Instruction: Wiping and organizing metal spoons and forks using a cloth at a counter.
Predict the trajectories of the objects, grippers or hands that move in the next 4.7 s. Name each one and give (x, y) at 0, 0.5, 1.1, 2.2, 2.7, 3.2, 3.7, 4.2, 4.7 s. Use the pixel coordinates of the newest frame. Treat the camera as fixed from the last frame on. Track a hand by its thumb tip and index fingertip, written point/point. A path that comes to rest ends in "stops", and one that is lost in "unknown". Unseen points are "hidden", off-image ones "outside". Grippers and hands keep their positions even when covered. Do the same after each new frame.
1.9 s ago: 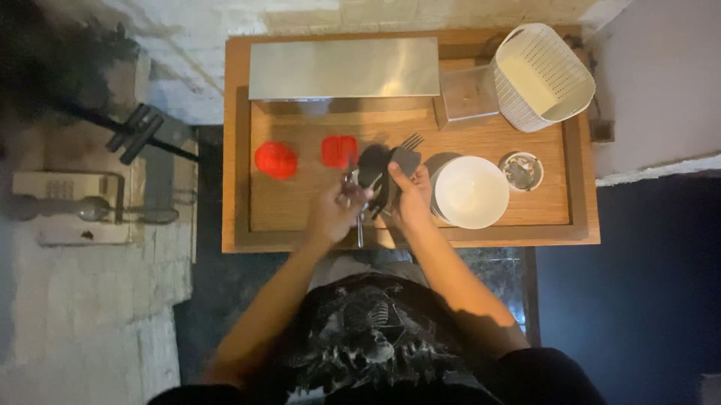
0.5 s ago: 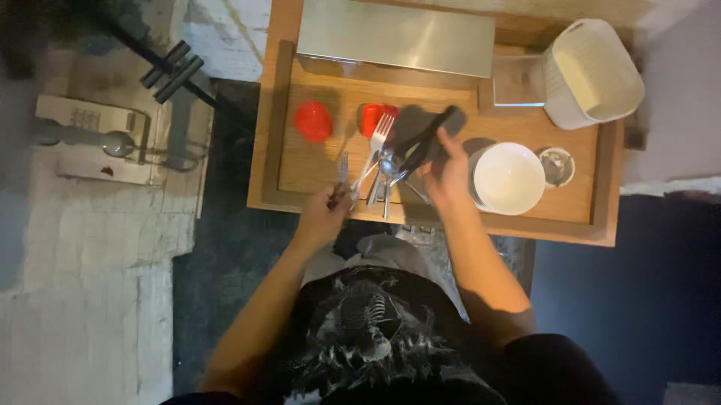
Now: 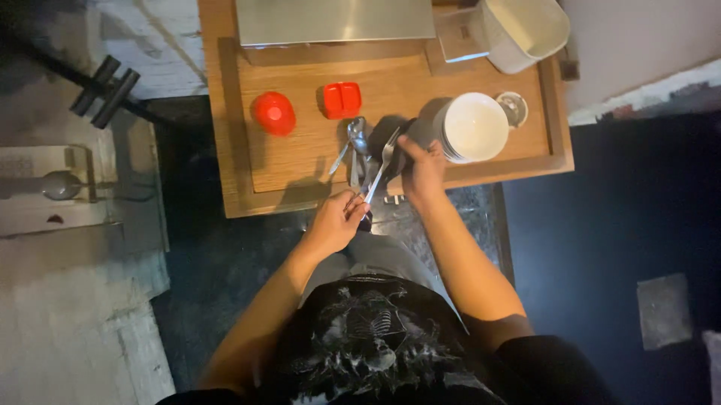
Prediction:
dark grey cloth: (403, 152) (364, 162) (413, 139) (329, 184) (394, 170) (399, 161) (430, 118) (549, 78) (523, 112)
metal fork: (382, 169) (351, 187) (368, 183) (317, 172) (322, 165) (372, 132) (409, 118) (469, 22) (469, 69)
metal fork: (357, 197) (344, 209) (340, 206) (282, 134) (267, 128) (319, 95) (361, 93) (390, 13) (456, 42)
left hand: (368, 206)/(358, 210) (362, 206)/(361, 209) (349, 219)/(344, 226) (300, 153)/(298, 153) (290, 142)/(286, 146) (343, 109)/(335, 107) (387, 100)/(380, 100) (424, 11)/(412, 26) (455, 54)/(449, 54)
right hand: (402, 139)/(411, 128) (382, 161)/(378, 157) (411, 129)/(424, 128) (333, 192)/(348, 174) (392, 170)/(407, 161) (397, 169)/(402, 143) (432, 131)/(432, 110) (538, 86)/(561, 67) (526, 111)/(542, 101)

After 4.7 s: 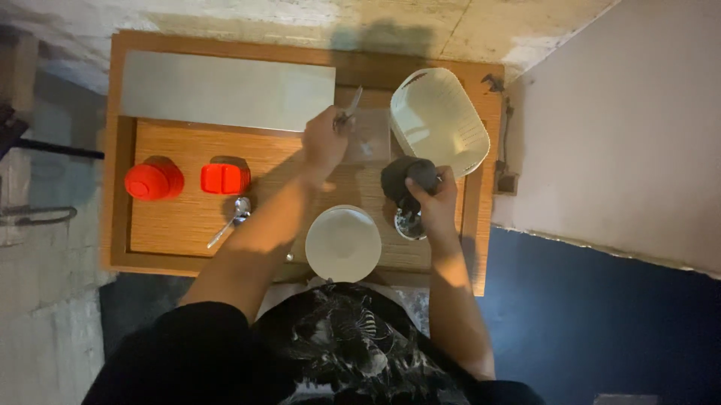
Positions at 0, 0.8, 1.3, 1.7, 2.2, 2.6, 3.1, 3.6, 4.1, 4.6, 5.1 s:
dark grey cloth: (408, 180) (401, 129) (270, 176) (255, 147) (222, 165) (197, 183) (208, 175) (217, 178) (219, 193) (256, 161) (222, 166)
metal fork: (350, 109) (277, 160) (254, 191) (227, 217) (208, 214) (188, 211) (169, 191) (202, 216) (217, 221) (220, 205) (182, 215)
left hand: (349, 119)/(345, 118) (274, 153)/(282, 149) (257, 188)/(257, 200) (224, 215)/(239, 220) (193, 216)/(208, 233) (187, 213)/(203, 218) (168, 207)/(185, 205) (199, 223)/(208, 232) (214, 219)/(225, 226) (213, 223)/(225, 230) (196, 211)/(201, 211)
right hand: (410, 179)/(426, 172) (413, 133)/(439, 113) (261, 173)/(279, 154) (256, 140)/(268, 130) (227, 147)/(245, 140) (202, 182)/(221, 174) (203, 189)/(226, 180) (212, 177)/(241, 175) (214, 188)/(235, 178) (252, 145)/(280, 149) (213, 172)/(237, 158)

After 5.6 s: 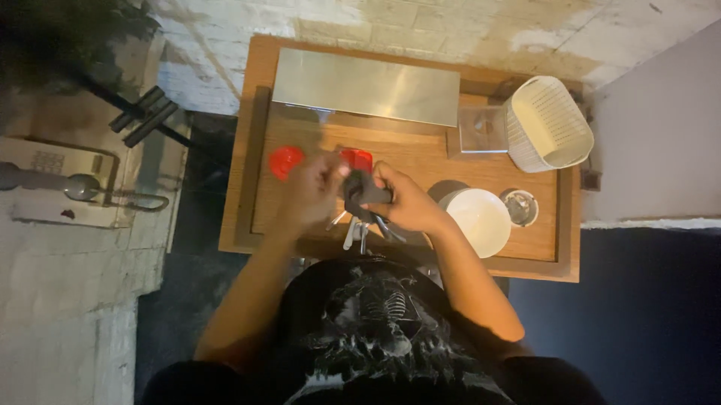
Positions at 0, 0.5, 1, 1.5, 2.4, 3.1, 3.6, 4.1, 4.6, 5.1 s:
dark grey cloth: (364, 194) (374, 183) (411, 201) (532, 193) (515, 186) (476, 139) (379, 193) (374, 211) (381, 217) (345, 208)
metal fork: (358, 189) (355, 188) (361, 172) (483, 156) (454, 135) hidden hidden hidden hidden hidden
large metal spoon: hidden hidden hidden hidden hidden hidden (339, 218) (338, 206) (331, 209) (329, 195)
left hand: (347, 173)/(347, 172) (323, 167)/(321, 159) (329, 153)/(327, 156) (455, 147)/(451, 140) (449, 127)/(445, 123) (322, 216)/(317, 213) (339, 229)/(329, 224) (327, 220)/(325, 221) (320, 224)/(316, 233) (316, 212)/(314, 215)
right hand: (366, 207)/(380, 187) (374, 203)/(388, 179) (416, 215)/(427, 197) (529, 214)/(548, 198) (512, 183)/(527, 177) (476, 141)/(495, 135) (376, 190)/(391, 184) (377, 198)/(389, 197) (380, 199)/(392, 196) (348, 199)/(352, 191)

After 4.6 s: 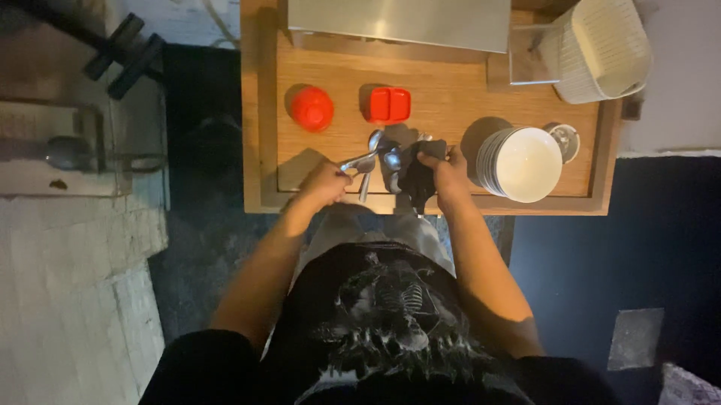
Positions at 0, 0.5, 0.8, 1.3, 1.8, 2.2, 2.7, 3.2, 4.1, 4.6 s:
dark grey cloth: (421, 171) (388, 169) (407, 133) (412, 133) (492, 125) (513, 121) (499, 118) (507, 128) (460, 126) (414, 136)
large metal spoon: (360, 160) (366, 152) (392, 161) (411, 135) (452, 144) (476, 130) (488, 162) (510, 82) (306, 81) (409, 130)
left hand: (350, 178)/(346, 187) (353, 174)/(350, 176) (389, 177)/(381, 178) (403, 164)/(394, 169) (427, 170)/(426, 181) (439, 156)/(445, 169) (473, 132)/(448, 119) (478, 43)/(466, 49) (217, 77)/(210, 75) (407, 113)/(391, 114)
right hand: (422, 152)/(433, 146) (393, 160)/(393, 148) (403, 129)/(422, 135) (414, 132)/(430, 129) (496, 120)/(509, 116) (554, 110)/(530, 83) (493, 124)/(513, 106) (497, 143)/(513, 112) (459, 137)/(458, 103) (403, 150)/(412, 127)

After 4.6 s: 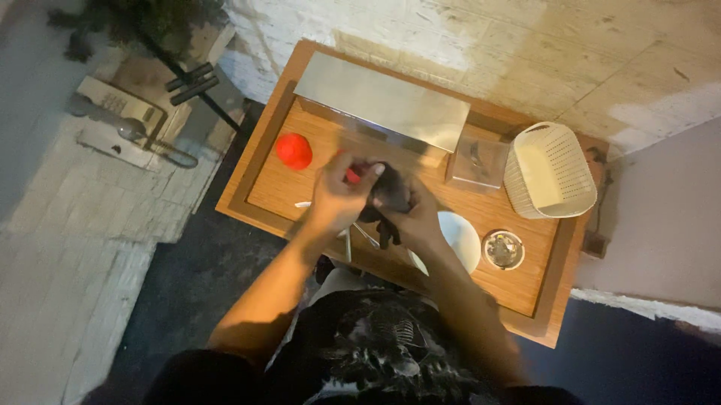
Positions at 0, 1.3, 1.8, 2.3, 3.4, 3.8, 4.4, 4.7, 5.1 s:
dark grey cloth: (386, 197) (433, 178) (470, 171) (453, 193) (539, 221) (522, 199) (511, 197) (519, 212) (516, 226)
large metal spoon: (381, 187) (417, 193) (422, 181) (418, 219) (462, 199) (512, 200) (494, 166) (482, 158) (477, 153)
left hand: (378, 168)/(368, 168) (400, 217)/(384, 230) (387, 211)/(380, 234) (398, 223)/(385, 236) (437, 213)/(432, 222) (492, 226)/(489, 219) (487, 139)/(484, 138) (467, 140)/(464, 142) (465, 138)/(462, 140)
right hand: (375, 203)/(387, 190) (439, 170)/(450, 162) (477, 163)/(487, 152) (465, 200)/(459, 172) (562, 208)/(565, 199) (515, 196)/(525, 190) (504, 204)/(511, 199) (510, 213)/(521, 213) (510, 226)/(519, 227)

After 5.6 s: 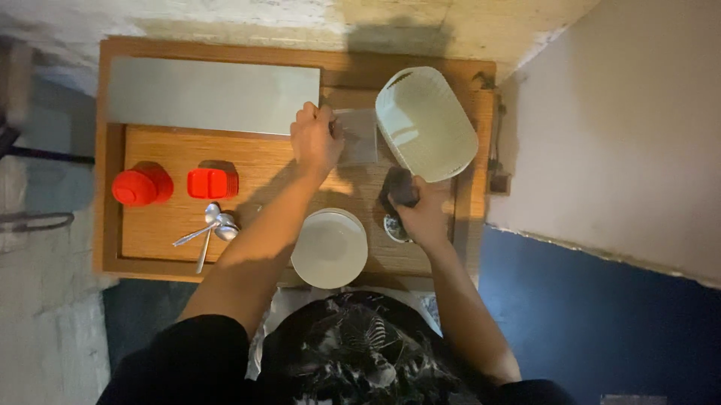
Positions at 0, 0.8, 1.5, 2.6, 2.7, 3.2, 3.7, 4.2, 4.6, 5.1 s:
dark grey cloth: (399, 189) (314, 190) (294, 238) (222, 220) (234, 219) (215, 208) (221, 191) (194, 207) (186, 243) (210, 227)
small metal spoon: (196, 234) (196, 234) (227, 217) (172, 249) (180, 254) (146, 258) (166, 264) (136, 261) (128, 271) (115, 248)
left hand: (336, 128)/(331, 120) (223, 250)/(210, 241) (234, 225)/(239, 209) (219, 254)/(233, 259) (218, 257)/(226, 258) (192, 265)/(203, 266) (207, 278)/(210, 271) (200, 260)/(209, 281) (182, 257)/(203, 276) (166, 251)/(189, 271)
right hand: (391, 196)/(401, 186) (312, 194)/(325, 191) (289, 233)/(297, 225) (224, 227)/(231, 222) (229, 225)/(245, 227) (214, 212)/(222, 202) (214, 171)/(233, 166) (189, 228)/(209, 194) (209, 262)/(182, 245) (224, 247)/(214, 226)

